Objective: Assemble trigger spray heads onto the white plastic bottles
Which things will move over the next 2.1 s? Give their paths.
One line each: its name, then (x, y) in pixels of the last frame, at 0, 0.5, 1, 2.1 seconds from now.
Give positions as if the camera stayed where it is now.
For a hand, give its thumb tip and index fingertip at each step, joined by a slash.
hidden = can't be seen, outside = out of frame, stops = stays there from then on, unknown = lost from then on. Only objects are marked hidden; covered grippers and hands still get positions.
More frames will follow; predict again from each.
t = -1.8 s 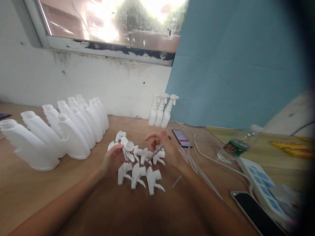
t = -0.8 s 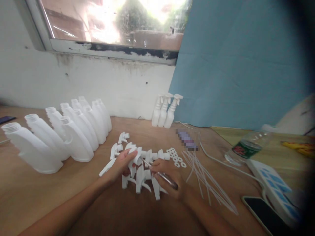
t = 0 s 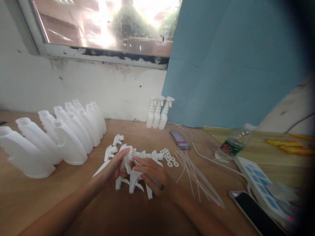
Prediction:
white trigger spray head: (127, 157) (135, 132) (136, 139) (134, 139)
white trigger spray head: (153, 101) (153, 101) (153, 101) (136, 91)
small screwdriver: (151, 178) (180, 150) (190, 148) (199, 144)
left hand: (131, 149)/(132, 159) (136, 131)/(134, 131) (135, 133)/(133, 129) (148, 107)/(141, 101)
right hand: (143, 177)/(134, 168) (172, 145)/(169, 147) (181, 142)/(177, 147) (189, 136)/(182, 140)

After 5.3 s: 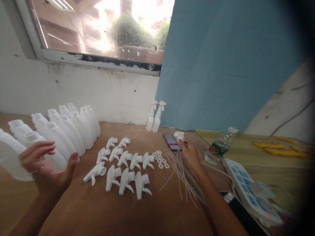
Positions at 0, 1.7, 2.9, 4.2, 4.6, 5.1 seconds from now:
white trigger spray head: (179, 136) (122, 161) (118, 160) (110, 150) (110, 151) (123, 139)
small screwdriver: hidden (146, 165) (142, 164) (143, 169) (141, 172) (165, 153)
left hand: (79, 153)/(51, 148) (127, 156)/(124, 162) (123, 153)/(121, 162) (110, 142)/(112, 150) (111, 142)/(112, 150) (124, 137)/(122, 137)
right hand: (179, 139)/(178, 142) (143, 159)/(139, 166) (140, 157)/(136, 163) (144, 173)/(133, 167) (141, 177)/(131, 171) (159, 151)/(158, 149)

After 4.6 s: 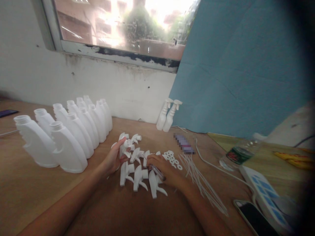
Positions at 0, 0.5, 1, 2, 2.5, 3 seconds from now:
white trigger spray head: (127, 147) (140, 136) (150, 141) hidden hidden hidden
white trigger spray head: (168, 102) (168, 102) (168, 102) (167, 104) (143, 89) (179, 108)
white plastic bottle: (161, 120) (161, 120) (161, 120) (162, 122) (149, 127) (161, 127)
small screwdriver: (157, 172) (182, 155) (186, 157) (185, 154) (187, 141) (183, 122)
left hand: (128, 138)/(128, 147) (141, 134)/(137, 134) (151, 138)/(147, 138) (169, 119)/(168, 109) (157, 111)/(145, 106) (167, 135)/(165, 120)
right hand: (157, 177)/(147, 169) (176, 152)/(175, 150) (183, 155)/(179, 151) (181, 151)/(180, 147) (181, 135)/(176, 135) (169, 116)/(169, 113)

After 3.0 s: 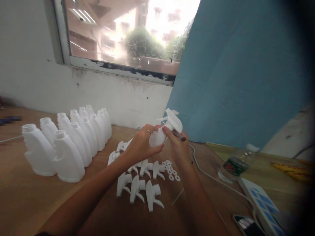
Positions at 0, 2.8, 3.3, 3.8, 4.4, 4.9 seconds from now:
white trigger spray head: (172, 121) (191, 149) (191, 149) (190, 151) (191, 151) (192, 152)
white plastic bottle: (157, 137) hidden (28, 156) (35, 153) (35, 154) (45, 151)
small screwdriver: (177, 134) (201, 161) (200, 161) (199, 162) stops
right hand: (164, 128)/(164, 124) (193, 154)/(194, 157) (192, 155)/(191, 154) (191, 156)/(188, 155) stops

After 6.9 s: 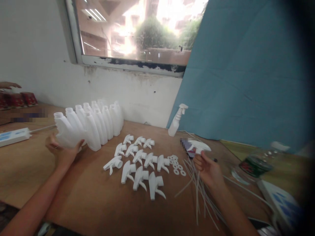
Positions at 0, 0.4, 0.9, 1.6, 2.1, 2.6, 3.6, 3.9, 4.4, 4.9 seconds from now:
white trigger spray head: (199, 147) (199, 146) (192, 144) (133, 144) (135, 149) (135, 153) (130, 142) (129, 139) (130, 142) (164, 145)
small screwdriver: (210, 159) (207, 158) (199, 157) (167, 157) (155, 171) (159, 171) (183, 162) (199, 164) (197, 165) (205, 166)
small white ring gasket: hidden hidden hidden hidden hidden (144, 162) (166, 144) (181, 159) hidden hidden
left hand: (84, 141)/(53, 134) (107, 139)/(97, 135) (140, 157)/(144, 154) (133, 145)/(134, 145) (138, 146)/(136, 149) (141, 151)/(138, 153) (134, 141)/(131, 139) (131, 139)/(129, 136) (132, 141)/(131, 138) (165, 141)/(162, 139)
right hand: (200, 152)/(203, 155) (200, 150)/(201, 157) (191, 150)/(192, 146) (165, 156)/(158, 150) (152, 169)/(146, 161) (153, 168)/(147, 166) (176, 156)/(169, 150) (194, 156)/(185, 160) (193, 159)/(185, 167) (200, 158)/(192, 163)

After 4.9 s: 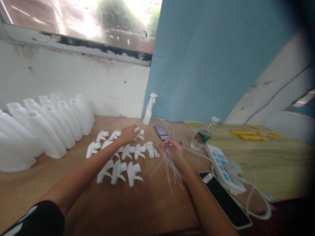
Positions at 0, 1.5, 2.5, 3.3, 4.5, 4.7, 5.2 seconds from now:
white trigger spray head: (153, 97) (124, 85) (147, 103) (166, 129) (170, 130) (171, 129) (166, 132)
white plastic bottle: (148, 115) (133, 124) (97, 177) (31, 155) (33, 147) (30, 147) (29, 147)
small screwdriver: (172, 144) (168, 129) (132, 116) (173, 138) (175, 137) (176, 138) (172, 140)
left hand: (139, 130)/(137, 128) (139, 105)/(128, 102) (105, 136)/(132, 147) (33, 145)/(5, 135) (35, 147)/outside (33, 147)/outside (31, 148)/outside
right hand: (168, 139)/(162, 145) (161, 122)/(158, 121) (149, 113)/(137, 104) (170, 128)/(170, 133) (169, 133)/(170, 132) (170, 133)/(170, 131) (165, 135)/(167, 134)

